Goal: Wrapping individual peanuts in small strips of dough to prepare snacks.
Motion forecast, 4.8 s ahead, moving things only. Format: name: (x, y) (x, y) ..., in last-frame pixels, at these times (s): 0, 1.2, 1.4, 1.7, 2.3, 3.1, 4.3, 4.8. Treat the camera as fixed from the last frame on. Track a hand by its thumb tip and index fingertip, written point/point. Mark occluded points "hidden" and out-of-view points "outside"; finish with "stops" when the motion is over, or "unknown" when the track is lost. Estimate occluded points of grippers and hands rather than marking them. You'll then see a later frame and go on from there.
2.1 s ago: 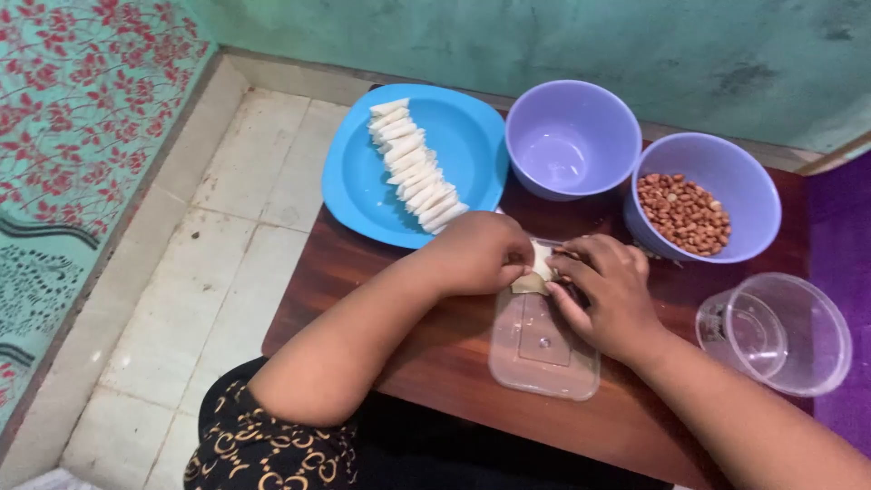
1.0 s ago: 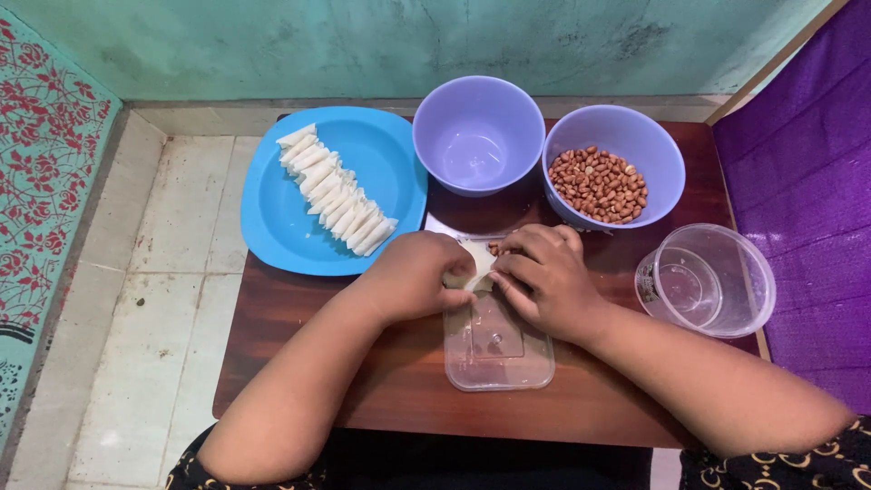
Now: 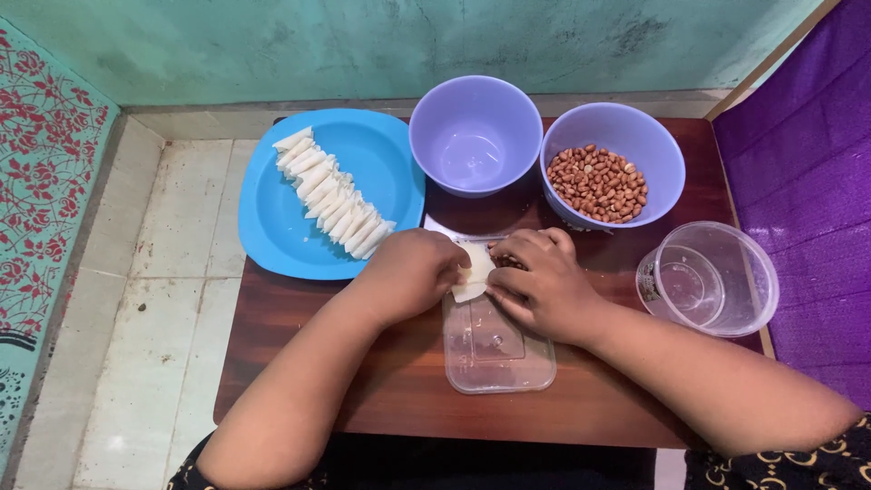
thin white dough wrapper: (472, 271) (476, 272) (488, 275) (488, 263) (484, 282) (468, 245) (484, 267) (489, 267)
left hand: (452, 278)/(458, 269) (462, 271)/(465, 267) (484, 281)/(482, 278) (483, 279)/(479, 281) (477, 289)/(470, 282) (471, 252)/(475, 246) (483, 277)/(479, 286) (487, 279)/(487, 285)
right hand: (489, 287)/(492, 282) (484, 290)/(485, 254) (496, 280)/(498, 277) (502, 277)/(503, 277) (494, 302)/(496, 277) (523, 266)/(520, 255) (505, 295)/(506, 286) (500, 292)/(499, 284)

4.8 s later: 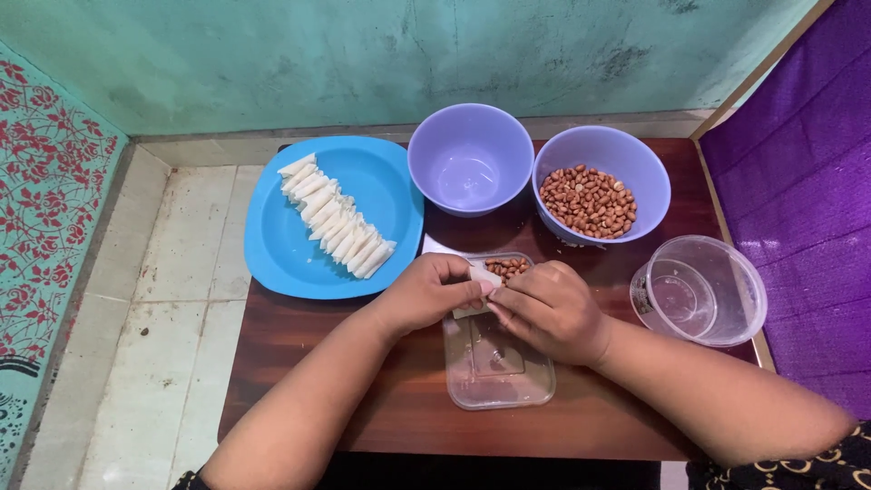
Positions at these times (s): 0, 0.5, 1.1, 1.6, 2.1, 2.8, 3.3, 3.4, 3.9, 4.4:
left hand: (483, 290)/(484, 297) (488, 307)/(479, 303) (485, 308)/(478, 309) (488, 296)/(489, 300) (486, 296)/(488, 293) (481, 303)/(487, 297) (485, 305)/(490, 287) (484, 303)/(491, 287) stops
right hand: (495, 303)/(495, 295) (493, 307)/(491, 294) (497, 307)/(498, 300) (497, 303)/(497, 296) (501, 299)/(500, 293) (498, 303)/(498, 291) (502, 292)/(502, 287) (501, 290)/(502, 282) (499, 291)/(503, 288) (499, 289)/(496, 273)

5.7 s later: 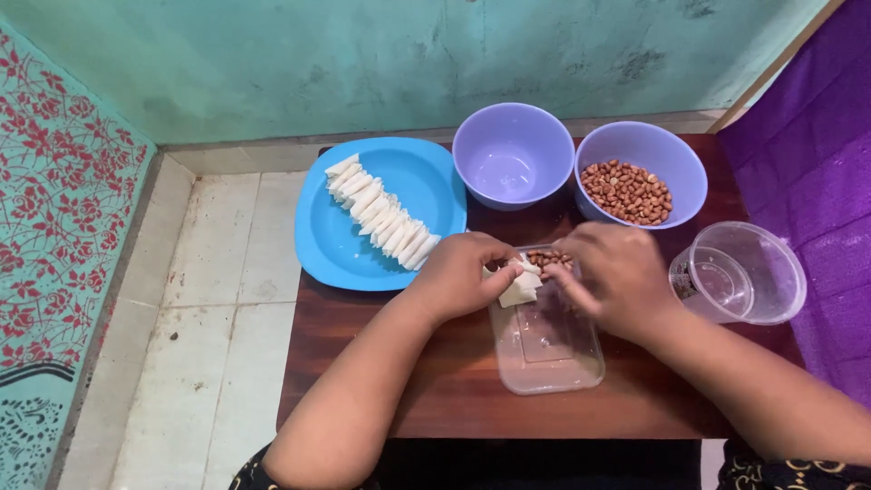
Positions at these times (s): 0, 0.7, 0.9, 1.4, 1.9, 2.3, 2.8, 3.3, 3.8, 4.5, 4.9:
thin white dough wrapper: (524, 265) (524, 254) (524, 254) (523, 265) (354, 170) (347, 178) (345, 177) hidden hidden hidden hidden
thin white dough wrapper: hidden hidden hidden hidden (509, 275) (509, 275) (509, 275) (509, 275) (515, 278) (533, 271) (531, 256)
left hand: (512, 267)/(515, 259) (513, 264)/(518, 255) (514, 264)/(516, 254) (514, 269)/(515, 260) (355, 181)/(352, 175) (353, 192)/(351, 188) (355, 177)/(349, 172) (499, 291)/(496, 272) (500, 277)/(498, 277) (522, 283)/(524, 275) (524, 265)/(525, 260)
right hand: (554, 268)/(557, 244) (667, 241)/(678, 181) (663, 235)/(682, 175) (529, 305)/(524, 282) (530, 300)/(526, 262) (529, 299)/(521, 260) (533, 293)/(525, 255) (527, 289)/(530, 281) (521, 302)/(524, 274) (538, 287)/(549, 274) (538, 288)/(540, 280)

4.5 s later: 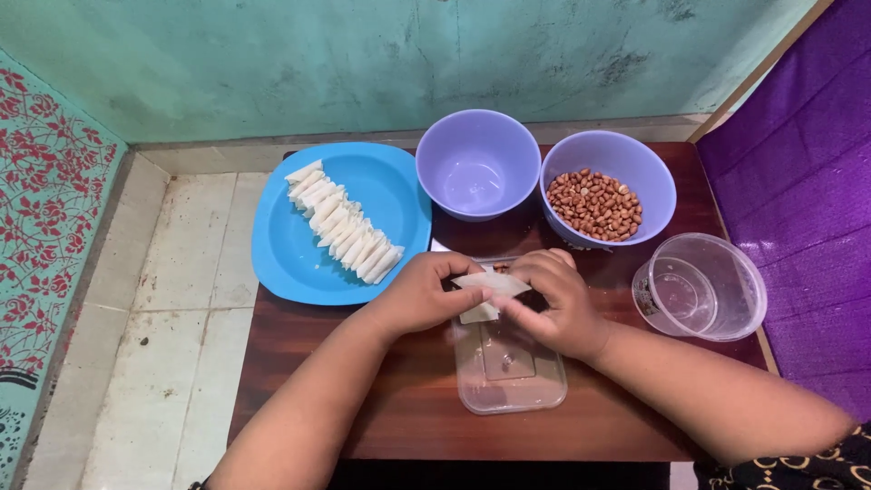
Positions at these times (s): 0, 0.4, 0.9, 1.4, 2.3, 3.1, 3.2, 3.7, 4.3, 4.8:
thin white dough wrapper: (491, 284) (487, 270) (472, 253) (474, 251) (475, 260) (481, 268) (483, 268) (496, 277) stops
left hand: (479, 297)/(483, 289) (479, 280)/(482, 274) (474, 271)/(474, 252) (476, 271)/(481, 254) (478, 277)/(482, 263) (485, 282)/(488, 284) (485, 283)/(488, 285) (489, 289)/(495, 290) (494, 298)/(500, 278) (491, 294)/(500, 282)
right hand: (496, 302)/(508, 287) (495, 302)/(498, 294) (521, 291)/(520, 284) (532, 313)/(529, 305) (528, 276)/(525, 266) (524, 275)/(533, 270) (521, 273)/(526, 262) (510, 305)/(509, 297) (502, 301)/(502, 291) (504, 297)/(502, 289)

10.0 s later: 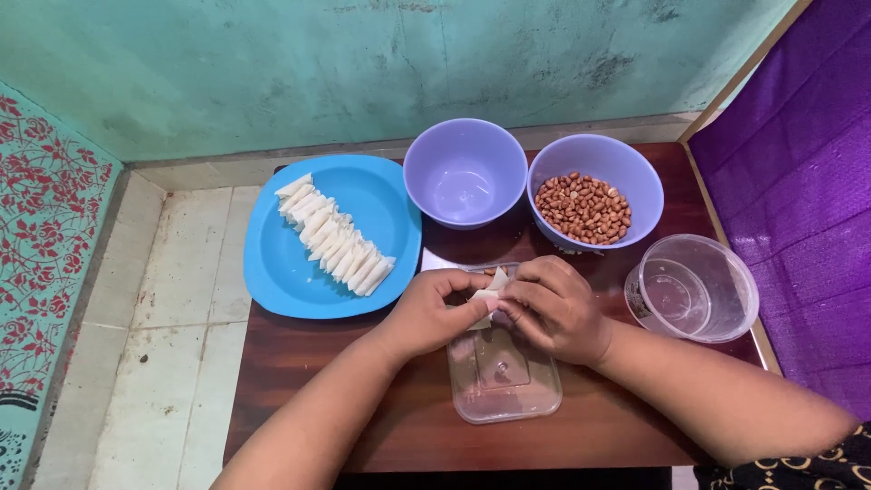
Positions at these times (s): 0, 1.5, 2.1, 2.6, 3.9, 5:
right hand: (501, 300)/(500, 293) (502, 296)/(506, 271) (503, 298)/(510, 265) (499, 301)/(501, 255) (594, 297)/(575, 231) (495, 334)/(504, 307)

